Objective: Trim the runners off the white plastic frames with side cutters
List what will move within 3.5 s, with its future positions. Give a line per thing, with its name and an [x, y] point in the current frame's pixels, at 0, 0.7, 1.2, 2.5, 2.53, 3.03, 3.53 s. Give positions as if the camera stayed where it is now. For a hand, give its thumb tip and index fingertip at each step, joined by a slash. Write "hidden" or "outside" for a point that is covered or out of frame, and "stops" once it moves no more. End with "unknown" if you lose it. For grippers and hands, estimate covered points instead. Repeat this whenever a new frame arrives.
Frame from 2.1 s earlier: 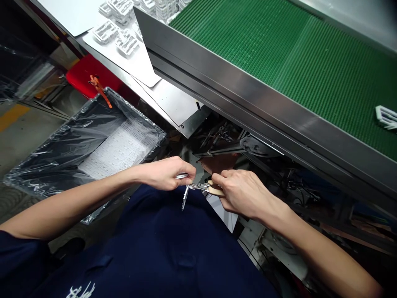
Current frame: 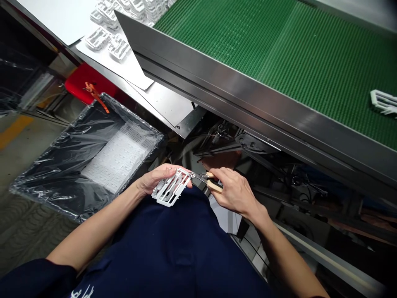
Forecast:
side cutters with tan handles: [208, 180] [219, 168] [203, 171] [231, 182] [230, 181] [192, 179] [158, 145]
stack of white plastic frames: [164, 189] [169, 185] [183, 173] [192, 177] [192, 176] [186, 169] [142, 168]
white plastic frame: [174, 187] [182, 178] [195, 167] [218, 168] [216, 168] hidden hidden
left hand: [177, 170]/[192, 175] [180, 161]/[193, 161] [186, 148]/[195, 149] [201, 150]/[207, 155] [201, 150]/[206, 155] [180, 150]/[187, 157] [136, 150]/[145, 155]
right hand: [212, 185]/[209, 177] [210, 173]/[214, 177] [190, 176]/[197, 172] [229, 167]/[218, 173] [229, 167]/[217, 173] [185, 180]/[187, 175] [150, 148]/[161, 145]

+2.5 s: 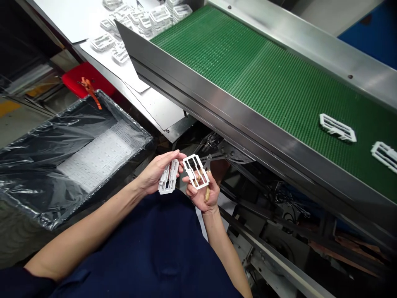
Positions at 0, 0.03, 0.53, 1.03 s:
side cutters with tan handles: [207, 187] [206, 185] [170, 180] [142, 144]
stack of white plastic frames: [168, 177] [168, 176] [166, 170] [123, 165]
left hand: [180, 152]/[187, 157] [180, 152]/[186, 157] [161, 150]/[169, 158] [119, 146]/[128, 153]
right hand: [207, 172]/[195, 177] [206, 172]/[195, 177] [162, 181]/[166, 177] [133, 146]/[146, 145]

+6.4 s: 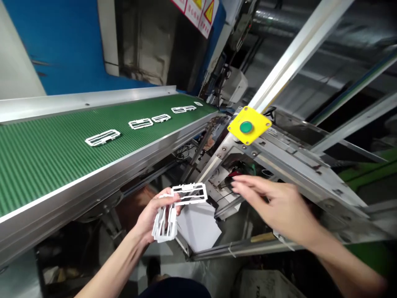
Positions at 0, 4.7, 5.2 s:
stack of white plastic frames: [165, 222] outside outside
left hand: [179, 198]/[175, 199] outside outside
right hand: [245, 189]/[237, 178] outside [65, 259]/[70, 253]

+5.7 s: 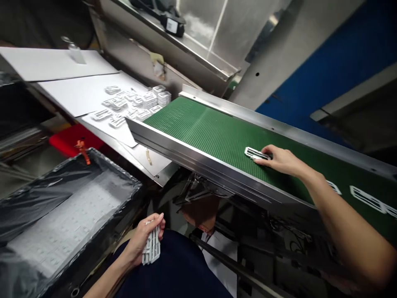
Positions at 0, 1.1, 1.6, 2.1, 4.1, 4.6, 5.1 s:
side cutters with tan handles: [149, 156] [149, 156] [149, 156] [149, 156] hidden [155, 201] [153, 223]
stack of white plastic frames: [151, 244] [116, 241] [120, 237] [119, 238] [89, 231] [105, 225] [118, 228]
white plastic frame: [257, 154] [144, 206] [143, 202] [144, 203] [97, 251] [104, 243] [115, 254]
left hand: [165, 215]/[164, 224] [137, 210]/[135, 215] [136, 207]/[137, 211] [134, 205]/[136, 211] [104, 228]/[105, 233] [113, 224]/[108, 230] [125, 229]/[122, 236]
right hand: [255, 159]/[261, 154] [159, 210]/[156, 206] [157, 203]/[152, 203] [149, 202]/[148, 204] unknown

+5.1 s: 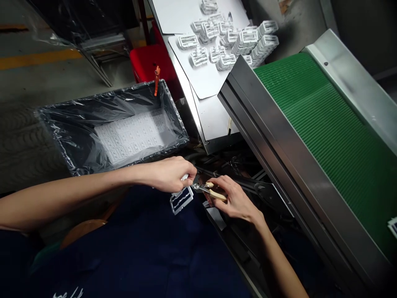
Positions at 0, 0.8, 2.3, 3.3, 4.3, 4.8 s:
side cutters with tan handles: [209, 190] [210, 193] [211, 189] [208, 188] [213, 177] [218, 149]
stack of white plastic frames: [185, 177] [185, 184] [172, 192] [173, 194] [184, 188] [186, 186]
white plastic frame: [182, 199] [184, 208] [182, 194] [182, 191] [193, 188] [195, 181]
left hand: [191, 182]/[187, 186] [194, 191]/[190, 194] [187, 175]/[198, 176] [184, 179]/[198, 179] [196, 200]/[202, 176] [197, 192]/[206, 169]
right hand: [216, 199]/[207, 185] [218, 199]/[211, 187] [213, 196]/[212, 185] [211, 192]/[211, 185] [201, 184]/[205, 181] [214, 150]/[216, 150]

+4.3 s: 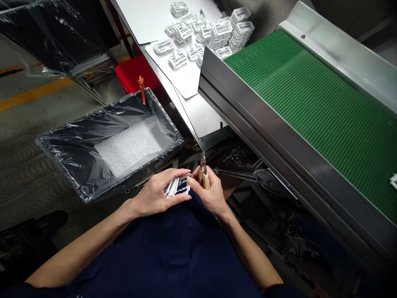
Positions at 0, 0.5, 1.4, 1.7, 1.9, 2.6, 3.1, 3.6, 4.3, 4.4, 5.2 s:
side cutters with tan handles: [203, 172] [209, 144] [205, 129] stops
stack of white plastic frames: [173, 187] [174, 185] [166, 177] [166, 182] [172, 186] [189, 196] [190, 196] [189, 194] [188, 191] [189, 192] [175, 182]
white plastic frame: [183, 186] [183, 179] [173, 173] [173, 179] [179, 185] hidden hidden hidden hidden hidden hidden
small trimming blade: hidden hidden hidden [211, 118] [198, 164] [201, 204] [201, 201] [201, 200] [213, 181] [215, 175] hidden
left hand: [187, 197]/[190, 172] [188, 190]/[191, 165] [179, 179]/[178, 163] [179, 187]/[178, 170] [185, 192]/[185, 177] [199, 206]/[208, 190] [199, 204]/[208, 190] [198, 201]/[205, 192] [199, 199]/[206, 185] [200, 201]/[206, 184] [181, 169]/[189, 163]
right hand: [190, 181]/[195, 178] [203, 145]/[206, 145] unknown

